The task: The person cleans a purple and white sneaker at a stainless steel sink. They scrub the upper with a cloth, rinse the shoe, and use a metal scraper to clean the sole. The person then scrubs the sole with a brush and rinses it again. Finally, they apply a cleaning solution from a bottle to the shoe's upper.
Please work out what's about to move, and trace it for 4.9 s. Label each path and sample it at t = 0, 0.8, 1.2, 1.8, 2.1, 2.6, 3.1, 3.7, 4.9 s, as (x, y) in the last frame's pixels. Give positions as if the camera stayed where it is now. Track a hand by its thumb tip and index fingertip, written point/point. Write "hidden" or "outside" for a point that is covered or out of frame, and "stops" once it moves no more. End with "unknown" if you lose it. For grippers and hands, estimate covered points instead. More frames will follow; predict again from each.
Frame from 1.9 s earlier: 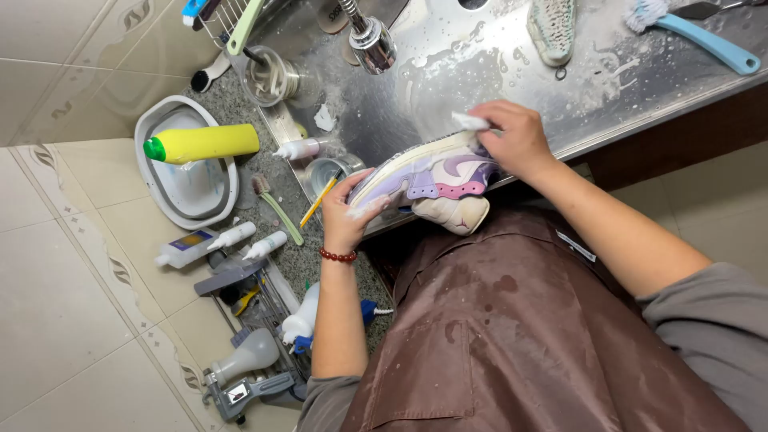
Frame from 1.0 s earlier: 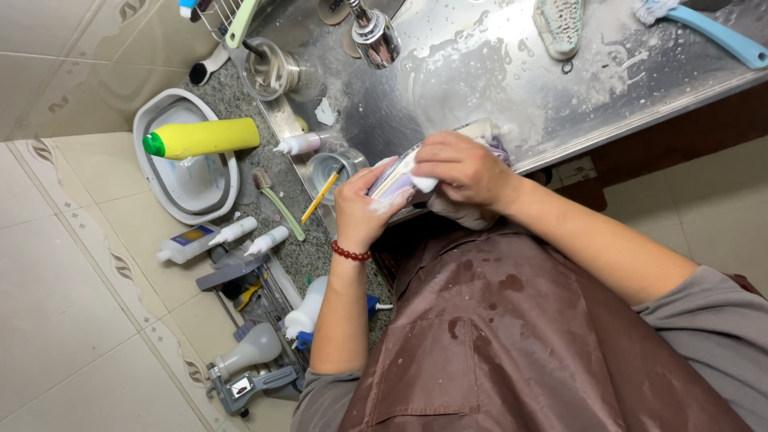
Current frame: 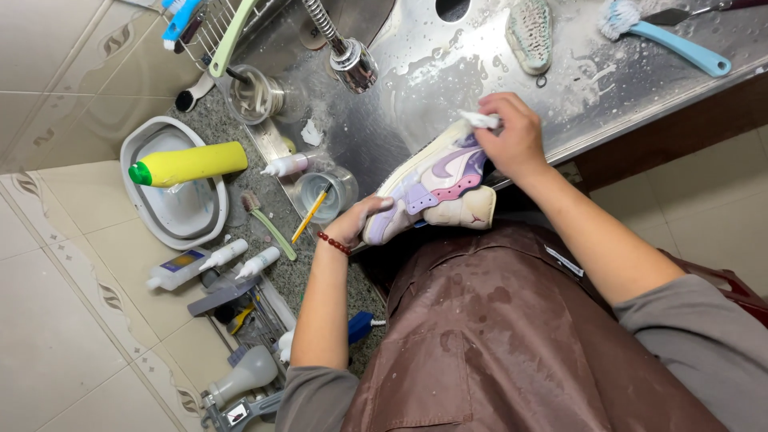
small white cleaning cloth: (480, 120) (423, 159) (452, 122) (445, 123) (428, 147) (435, 134) (416, 157) (471, 124) (443, 139)
left hand: (387, 200)/(400, 197) (407, 209)/(406, 183) (404, 207)/(405, 185) (395, 201)/(402, 187) (394, 198)/(403, 192) (393, 202)/(401, 190) (399, 203)/(402, 184) (399, 206)/(398, 185) (410, 206)/(402, 183)
right hand: (478, 124)/(482, 115) (436, 172)/(429, 163) (463, 132)/(455, 124) (453, 135)/(446, 129) (441, 160)/(432, 155) (448, 143)/(438, 135) (430, 168)/(422, 159) (491, 97)/(469, 106) (450, 146)/(444, 138)

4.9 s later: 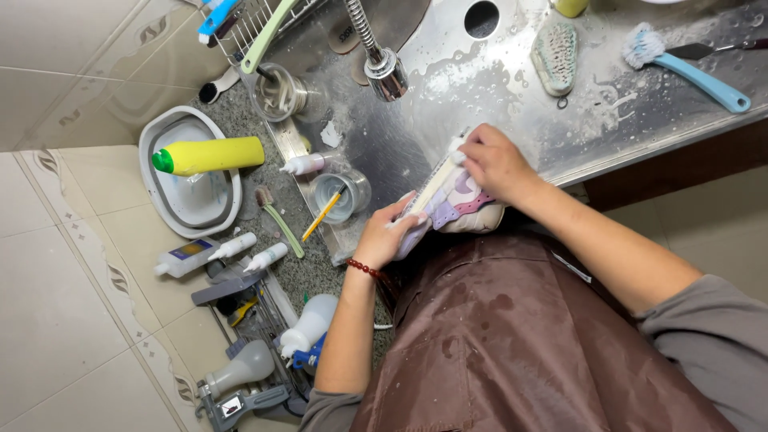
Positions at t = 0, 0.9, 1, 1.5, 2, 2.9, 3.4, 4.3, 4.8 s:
purple and white sneaker: (445, 193) (438, 197) (443, 191) (442, 192) (440, 193) (433, 193) (434, 189) (447, 140) (453, 198)
small white cleaning cloth: (457, 155) (432, 173) (460, 139) (465, 137) (463, 135) (460, 142) (480, 139) (485, 166) (473, 227)
left hand: (421, 218)/(413, 195) (416, 217)/(409, 194) (412, 219)/(409, 196) (406, 219)/(406, 200) (402, 218)/(407, 204) (393, 213)/(401, 216) (392, 215)/(401, 206) (471, 177)/(389, 137) (478, 231)/(452, 188)
right hand: (464, 162)/(459, 154) (444, 183)/(435, 172) (467, 147)/(461, 138) (473, 142)/(467, 133) (471, 141)/(462, 130) (475, 149)/(462, 145) (485, 139)/(479, 132) (491, 180)/(490, 169) (483, 241)/(475, 222)

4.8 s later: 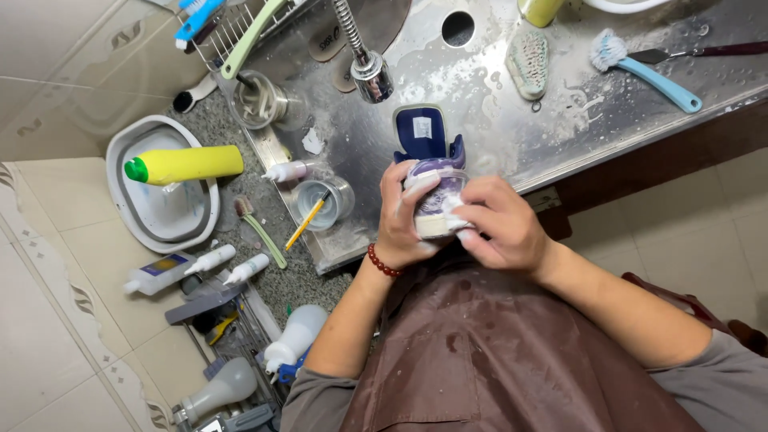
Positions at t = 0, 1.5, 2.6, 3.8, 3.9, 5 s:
purple and white sneaker: (434, 190) (396, 202) (400, 185) (389, 184) (394, 189) (378, 206)
small white cleaning cloth: (455, 216) (424, 209) (446, 181) (424, 193) (430, 170) (417, 186)
left hand: (459, 222)/(435, 177) (431, 227)/(408, 207) (439, 212)/(415, 192) (429, 208)/(396, 179) (431, 215)/(398, 183) (413, 238)/(381, 209)
right hand: (465, 230)/(457, 211) (431, 216)/(426, 208) (453, 189)/(449, 179) (439, 201)/(428, 190) (441, 181)/(431, 167) (423, 195)/(415, 187)

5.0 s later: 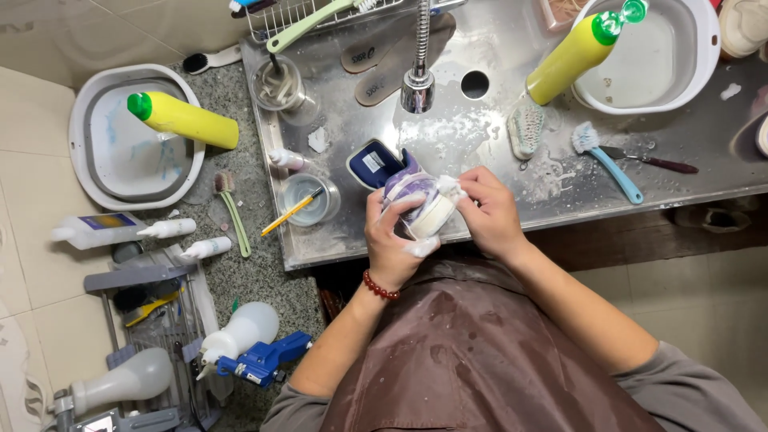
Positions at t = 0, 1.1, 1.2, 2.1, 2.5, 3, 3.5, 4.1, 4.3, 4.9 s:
purple and white sneaker: (413, 197) (414, 199) (410, 196) (403, 188) (412, 202) (423, 215) (415, 208) (405, 205) (401, 208) (428, 222)
small white cleaning cloth: (450, 188) (441, 199) (428, 215) (435, 170) (429, 174) (431, 177) (450, 222) (431, 183) (438, 188) (444, 164)
left hand: (436, 235)/(419, 199) (436, 241)/(422, 201) (437, 232)/(421, 195) (429, 198)/(420, 175) (411, 195)/(401, 175) (440, 219)/(423, 212) (421, 214)/(405, 210) (407, 210)/(386, 200) (401, 211)/(373, 182) (427, 238)/(407, 175)
right hand: (454, 197)/(448, 189) (452, 211)/(443, 195) (439, 227)/(433, 212) (447, 187)/(441, 171) (443, 192)/(437, 178) (442, 184)/(436, 175) (458, 228)/(454, 221) (438, 199)/(439, 188) (443, 197)/(441, 188) (446, 176)/(443, 168)

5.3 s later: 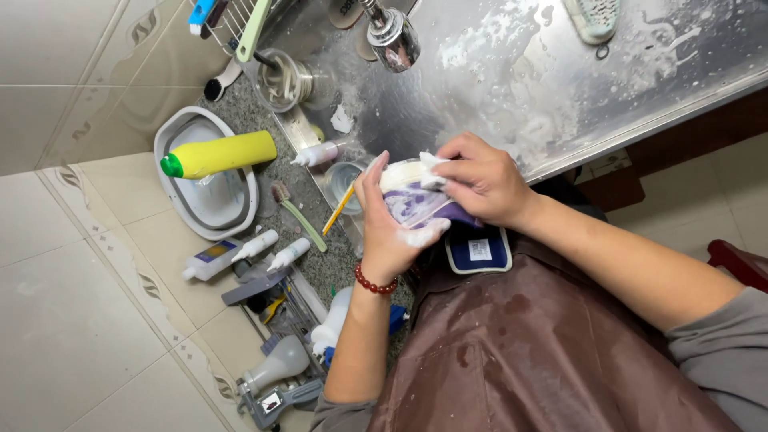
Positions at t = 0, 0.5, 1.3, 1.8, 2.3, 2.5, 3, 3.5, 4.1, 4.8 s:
purple and white sneaker: (425, 202) (448, 215) (476, 201) (468, 206) (448, 212) (462, 203) (451, 199) (421, 205) (427, 202) (433, 206)
small white cleaning cloth: (432, 170) (433, 180) (484, 151) (468, 163) (436, 172) (444, 162) (436, 159) (426, 173) (435, 180) (452, 177)
left hand: (447, 223)/(382, 155) (474, 217)/(402, 153) (504, 213)/(410, 144) (497, 219)/(401, 149) (436, 236)/(401, 183) (444, 239)/(404, 178) (432, 228)/(403, 169) (424, 229)/(357, 162) (431, 226)/(371, 158) (433, 225)/(375, 162)
right hand: (449, 185)/(436, 170) (455, 195)/(438, 183) (497, 167)/(488, 154) (487, 180)/(477, 166) (444, 183)/(443, 168) (454, 170)/(447, 161) (447, 176)/(446, 163) (441, 187)/(434, 177) (451, 193)/(442, 183) (467, 192)/(463, 184)

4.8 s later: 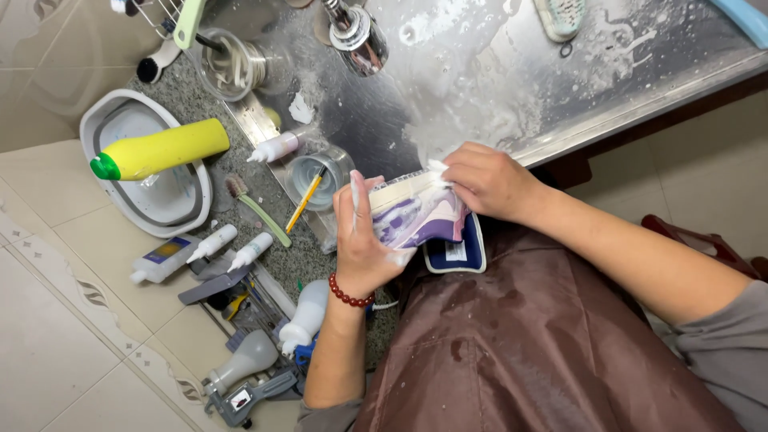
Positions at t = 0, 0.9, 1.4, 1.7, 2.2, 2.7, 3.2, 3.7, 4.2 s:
purple and white sneaker: (420, 212) (415, 215) (409, 213) (416, 208) (414, 209) (408, 198) (402, 199) (409, 188) (412, 176)
small white cleaning cloth: (437, 172) (393, 183) (408, 180) (462, 160) (460, 154) (485, 141) (459, 147) (501, 122) (487, 129)
left hand: (420, 229)/(353, 169) (426, 229)/(348, 178) (422, 223)/(353, 167) (409, 230)/(337, 176) (406, 232)/(333, 179) (374, 232)/(303, 175) (368, 231)/(305, 172) (353, 219)/(344, 172) (359, 219)/(358, 185)
right hand: (454, 187)/(449, 179) (415, 198)/(402, 186) (427, 194)/(415, 183) (481, 172)/(469, 163) (476, 168)/(470, 161) (495, 150)/(488, 143) (468, 156)/(462, 149) (507, 130)/(503, 121) (488, 129)/(484, 121)

